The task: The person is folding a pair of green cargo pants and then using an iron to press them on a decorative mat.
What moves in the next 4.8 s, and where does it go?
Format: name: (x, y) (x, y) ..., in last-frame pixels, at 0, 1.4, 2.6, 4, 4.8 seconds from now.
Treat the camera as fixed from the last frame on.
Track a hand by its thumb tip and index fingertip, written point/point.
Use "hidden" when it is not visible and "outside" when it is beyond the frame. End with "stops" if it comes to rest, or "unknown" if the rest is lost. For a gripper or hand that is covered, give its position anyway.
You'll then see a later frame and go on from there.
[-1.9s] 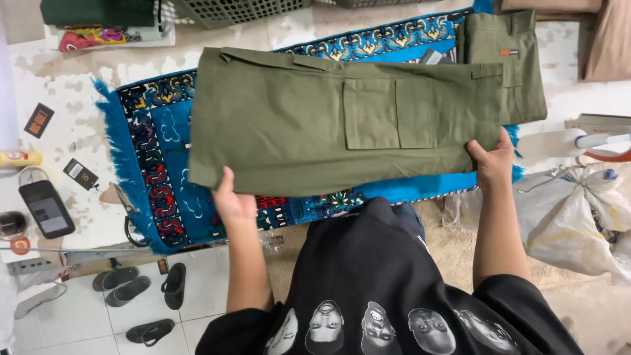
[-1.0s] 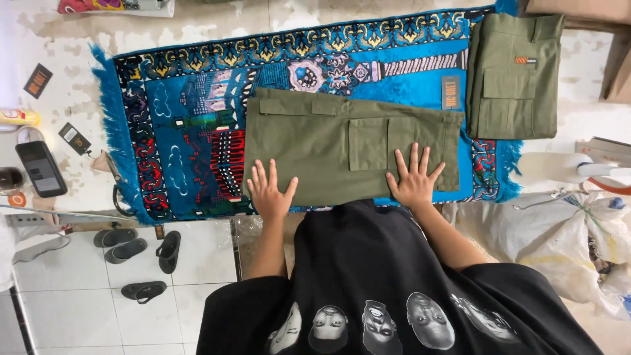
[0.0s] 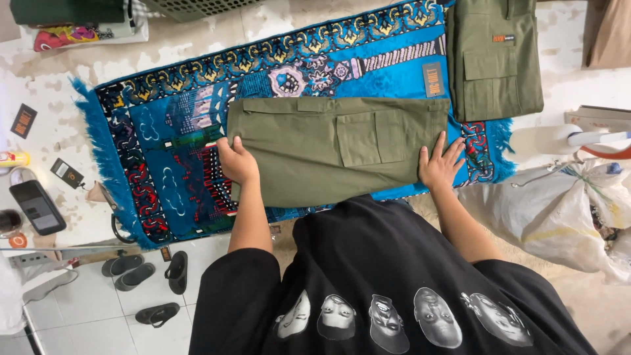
green cargo pants: (337, 150) (339, 146) (340, 135) (334, 131) (339, 135)
left hand: (236, 137)/(228, 138) (304, 212)/(309, 181) (348, 174)/(351, 152) (248, 159)/(225, 162) (256, 165)/(232, 164)
right hand: (422, 147)/(444, 132) (381, 189)/(380, 173) (381, 169)/(377, 154) (423, 146)/(422, 125) (356, 185)/(349, 159)

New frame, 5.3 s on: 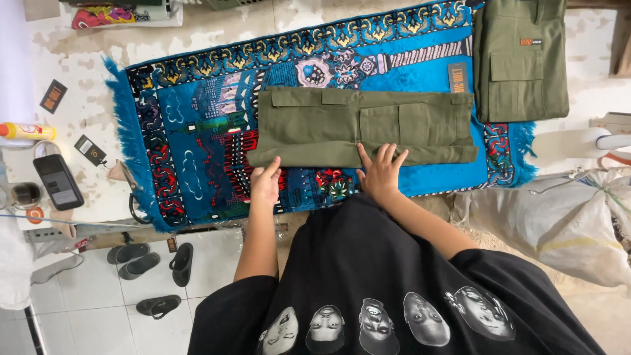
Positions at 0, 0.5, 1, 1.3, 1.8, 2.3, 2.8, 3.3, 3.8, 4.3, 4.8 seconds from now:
green cargo pants: (363, 127) (371, 130) (405, 124) (414, 125) (429, 123) (421, 121) (425, 132) (419, 141) (418, 141) (413, 138) (412, 140)
left hand: (281, 156)/(273, 156) (298, 151)/(290, 140) (400, 170)/(412, 140) (430, 183)/(438, 151) (389, 167)/(408, 139) (363, 169)/(376, 140) (411, 119)/(401, 83) (430, 124)/(431, 118) (431, 134)/(436, 126) (439, 123)/(435, 110) (433, 130)/(440, 112)
right hand: (357, 173)/(360, 144) (347, 180)/(359, 148) (380, 172)/(385, 162) (433, 156)/(433, 154) (464, 146)/(469, 143) (464, 155)/(479, 143) (450, 179)/(472, 158) (462, 169)/(458, 163) (439, 141)/(442, 129) (458, 161)/(465, 148) (444, 173)/(464, 153)

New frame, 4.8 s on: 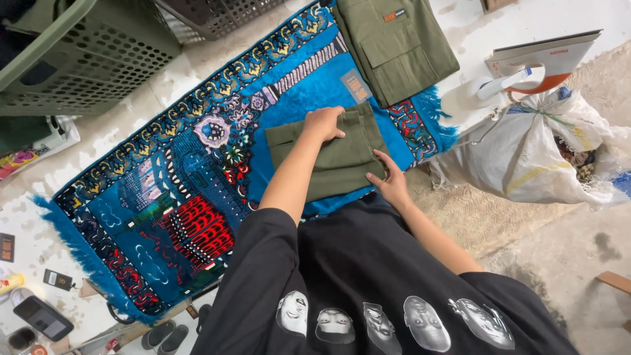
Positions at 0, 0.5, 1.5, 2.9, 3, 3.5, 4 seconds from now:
left hand: (345, 134)/(344, 114) (350, 127)/(344, 111) (371, 173)/(377, 168) (367, 162)/(377, 147) (367, 159)/(379, 155) (364, 178)/(373, 164) (371, 185)/(375, 173)
right hand: (366, 174)/(375, 148) (368, 171)/(380, 153) (382, 170)/(384, 156) (381, 166)/(378, 143) (382, 167)/(376, 149) (385, 167)/(374, 163) (385, 165)/(388, 167)

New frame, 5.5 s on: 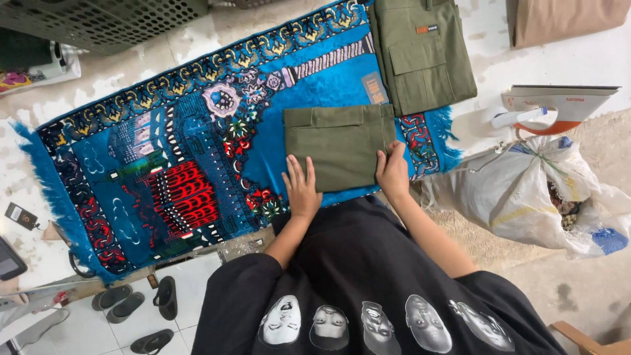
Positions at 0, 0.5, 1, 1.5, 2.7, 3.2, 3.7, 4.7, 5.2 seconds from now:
green cargo pants: (340, 147) (343, 145) (342, 143) (343, 144) (342, 142) (345, 144) (347, 143) (300, 156) (270, 164)
left hand: (316, 183)/(309, 157) (294, 178)/(318, 163) (302, 187)/(319, 161) (322, 191)/(323, 159) (332, 157)/(326, 122) (323, 150)/(300, 119) (325, 166)/(300, 144) (271, 177)/(262, 170) (276, 201)/(238, 180)
right hand: (381, 152)/(390, 148) (396, 150)/(396, 148) (399, 148)/(407, 140) (360, 144)/(382, 120) (361, 130)/(371, 103) (358, 134)/(372, 105) (375, 160)/(393, 135) (345, 152)/(362, 144) (305, 183)/(309, 155)

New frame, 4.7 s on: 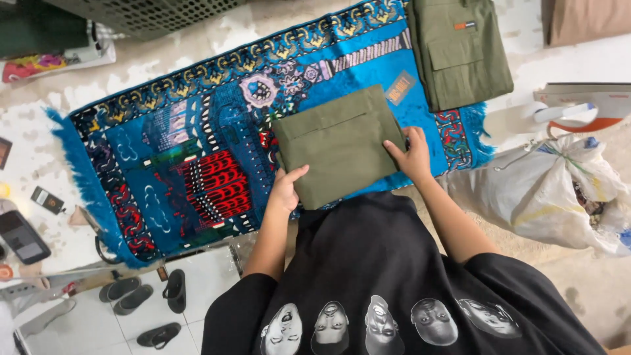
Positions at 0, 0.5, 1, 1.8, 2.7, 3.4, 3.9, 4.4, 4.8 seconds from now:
green cargo pants: (339, 146) (313, 152) stops
left hand: (312, 166)/(299, 159) (316, 190)/(282, 166) (320, 191)/(322, 172) (299, 192)/(265, 142) stops
right hand: (384, 144)/(401, 137) (346, 172)/(353, 145) (337, 174)/(339, 144) (288, 144)/(292, 148) (293, 146)/(294, 145) (289, 146)/(292, 148) (290, 161)/(301, 163) (296, 146)/(302, 147) (290, 147)/(297, 147)

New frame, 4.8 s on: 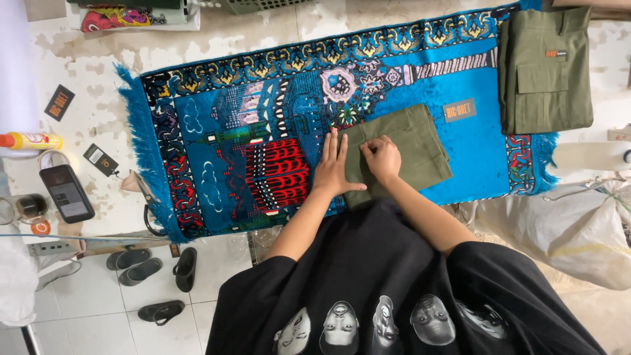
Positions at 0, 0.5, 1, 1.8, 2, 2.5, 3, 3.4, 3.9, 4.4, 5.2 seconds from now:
left hand: (364, 191)/(344, 136) (365, 191)/(345, 136) (364, 191)/(343, 137) (363, 191)/(344, 137) (364, 191)/(344, 137) (362, 192)/(343, 137) (366, 192)/(334, 138) (368, 176)/(344, 151) (385, 204)/(380, 178) (402, 175)/(379, 155) (458, 164)/(436, 135)
right hand: (361, 148)/(366, 148) (369, 144)/(370, 145) (395, 135)/(395, 136) (369, 143)/(372, 144) (364, 147)/(369, 145) (361, 148)/(366, 149) (508, 134)/(508, 135) (412, 164)/(420, 147) (433, 166)/(436, 145) (490, 204)/(500, 192) (590, 149)/outside

